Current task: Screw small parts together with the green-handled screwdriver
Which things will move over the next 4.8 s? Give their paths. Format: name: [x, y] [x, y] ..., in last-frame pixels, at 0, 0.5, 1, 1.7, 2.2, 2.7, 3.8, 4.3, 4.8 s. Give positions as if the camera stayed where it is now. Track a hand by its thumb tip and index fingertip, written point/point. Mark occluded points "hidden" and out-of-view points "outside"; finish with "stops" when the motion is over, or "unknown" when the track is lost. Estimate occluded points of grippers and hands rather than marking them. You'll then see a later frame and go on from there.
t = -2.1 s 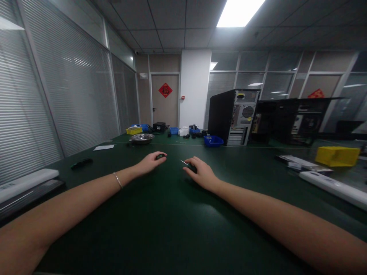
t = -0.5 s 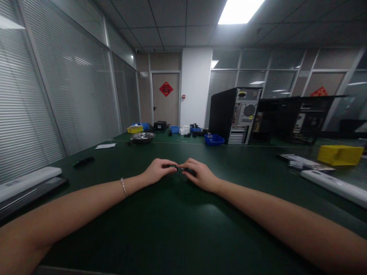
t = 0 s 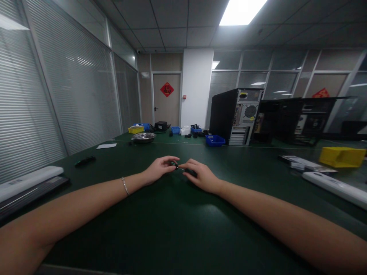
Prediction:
small green circuit board: hidden hidden hidden hidden hidden hidden [179, 180] [181, 173] [180, 172]
left hand: [176, 168]/[179, 160] [175, 167]/[175, 162] [175, 163]/[179, 162] [176, 169]/[179, 164] [177, 168]/[180, 163] [174, 162]/[178, 161] [179, 176]/[180, 171] [179, 169]/[179, 165] [180, 171]/[180, 164]
right hand: [186, 175]/[179, 168] [186, 179]/[178, 175] [185, 182]/[176, 176] [187, 173]/[180, 168] [188, 173]/[181, 168] [187, 170]/[181, 166] [185, 182]/[181, 173] [181, 179]/[181, 172] [182, 176]/[181, 169]

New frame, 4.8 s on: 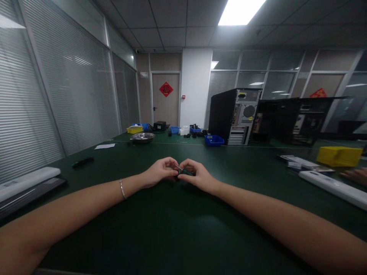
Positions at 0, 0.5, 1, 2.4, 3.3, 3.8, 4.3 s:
green-handled screwdriver: [186, 172] [187, 171] [185, 173] [161, 174] [150, 176] [144, 179] [143, 178]
small black plastic casing: [174, 170] [175, 169] [176, 172] [148, 156] [140, 185] [129, 194] [129, 194]
left hand: [178, 173]/[178, 165] [178, 172]/[179, 168] [180, 176]/[183, 170] [151, 159]/[156, 153] [142, 184]/[149, 180] [110, 178]/[117, 174] unknown
right hand: [180, 178]/[180, 170] [181, 178]/[181, 170] [182, 178]/[181, 174] [158, 176]/[155, 171] [144, 178]/[143, 173] [139, 181]/[137, 177] [137, 181]/[135, 177]

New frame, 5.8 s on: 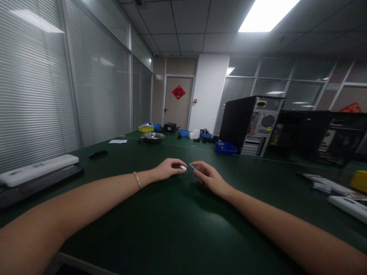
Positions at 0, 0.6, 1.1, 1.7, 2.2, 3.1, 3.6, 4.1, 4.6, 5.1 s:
green-handled screwdriver: [198, 171] [198, 176] [198, 177] [200, 180] [200, 181] [204, 179] [204, 181] [204, 182] [205, 182] [209, 178]
small black plastic casing: [182, 168] [182, 170] [185, 171] [186, 174] [186, 175] [189, 170] [189, 175] [189, 176] [190, 175] [188, 184]
left hand: [185, 173]/[188, 168] [183, 173]/[186, 168] [186, 172]/[188, 169] [186, 172]/[189, 171] [185, 173]/[189, 171] [191, 174]/[193, 166] [190, 174]/[194, 173] [191, 175]/[194, 175] [191, 174]/[194, 173] [197, 187]/[195, 190]
right hand: [195, 172]/[191, 166] [193, 178]/[187, 171] [194, 179]/[188, 171] [196, 182]/[190, 174] [195, 183]/[189, 175] [200, 180]/[195, 173] [200, 183]/[194, 177] [200, 185]/[194, 178] [200, 183]/[195, 177] [205, 180]/[199, 173]

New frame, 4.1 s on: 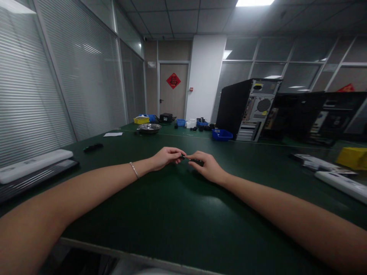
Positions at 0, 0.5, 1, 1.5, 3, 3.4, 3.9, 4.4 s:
small black plastic casing: [181, 157] [182, 156] [180, 165] [179, 164] [181, 160] [188, 161] [186, 161] [189, 160]
left hand: [182, 155]/[186, 155] [182, 154]/[186, 153] [188, 166]/[186, 169] [187, 173]/[187, 168] [183, 168]/[187, 157] [192, 173]/[192, 159] [191, 171]/[190, 158] [192, 166]/[193, 155]
right hand: [191, 164]/[185, 158] [191, 162]/[186, 157] [196, 159]/[191, 153] [195, 159]/[190, 154] [190, 172]/[189, 167] [191, 164]/[190, 158] stops

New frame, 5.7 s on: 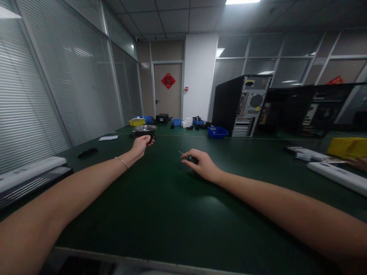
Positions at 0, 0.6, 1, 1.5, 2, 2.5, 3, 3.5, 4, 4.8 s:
green-handled screwdriver: [191, 158] [188, 156] [187, 158] [187, 158] [188, 158] [189, 157] [188, 160] [188, 157] [187, 154] [187, 149]
small black plastic casing: [150, 141] [175, 154] [172, 154] [173, 155] [174, 155] [175, 154] [173, 152] [173, 150] [171, 151] [166, 145]
left hand: [152, 138]/[155, 139] [176, 155]/[180, 152] [175, 158]/[179, 152] [174, 157]/[178, 153] [175, 157]/[179, 152] [175, 156]/[179, 152] [175, 154]/[177, 148] [174, 153]/[178, 145] [173, 152]/[179, 149] [170, 148]/[177, 144]
right hand: [185, 162]/[182, 158] [185, 159]/[179, 152] [184, 161]/[178, 155] [184, 160]/[178, 154] [185, 161]/[178, 154] [185, 160]/[178, 153] [184, 162]/[177, 154] [184, 159]/[178, 154] [183, 156]/[177, 152] [181, 151]/[173, 146]

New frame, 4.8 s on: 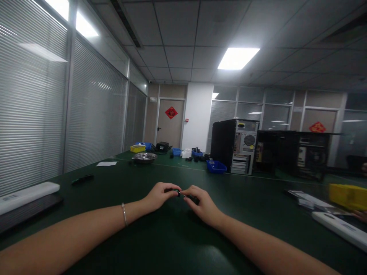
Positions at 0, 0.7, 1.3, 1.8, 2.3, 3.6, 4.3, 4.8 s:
green-handled screwdriver: [191, 198] [191, 195] [198, 192] [194, 196] [191, 201] [194, 201] stops
small black plastic casing: [174, 192] [177, 191] [185, 200] [183, 204] [179, 203] [185, 199] [178, 182] [145, 168]
left hand: [178, 195]/[183, 191] [178, 189]/[182, 189] [188, 203]/[194, 203] [190, 213]/[188, 205] [184, 213]/[186, 202] [188, 210]/[188, 196] [179, 185]/[180, 180] [147, 169]/[149, 168]
right hand: [187, 200]/[180, 194] [187, 196]/[181, 191] [194, 192]/[189, 188] [191, 203]/[187, 195] [188, 210]/[186, 205] [190, 205]/[188, 198] [192, 204]/[188, 191] [192, 206]/[188, 200]

